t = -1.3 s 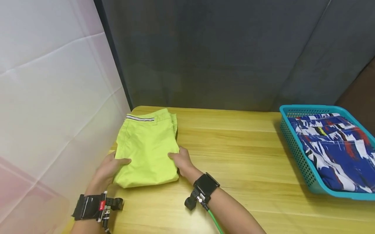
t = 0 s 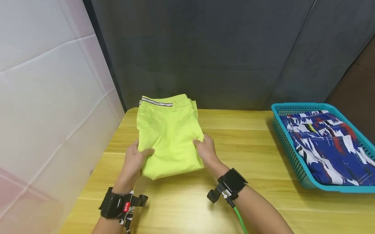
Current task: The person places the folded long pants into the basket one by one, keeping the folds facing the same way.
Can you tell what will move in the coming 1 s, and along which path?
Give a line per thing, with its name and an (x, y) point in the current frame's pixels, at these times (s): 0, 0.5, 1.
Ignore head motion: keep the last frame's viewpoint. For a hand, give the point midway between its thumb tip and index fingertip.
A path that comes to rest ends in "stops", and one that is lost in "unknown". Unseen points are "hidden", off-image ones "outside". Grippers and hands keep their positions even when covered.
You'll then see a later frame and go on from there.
folded lime-green pants: (170, 136) (187, 135) (210, 135)
left hand: (144, 143) (162, 142) (183, 143)
right hand: (186, 138) (204, 135) (228, 135)

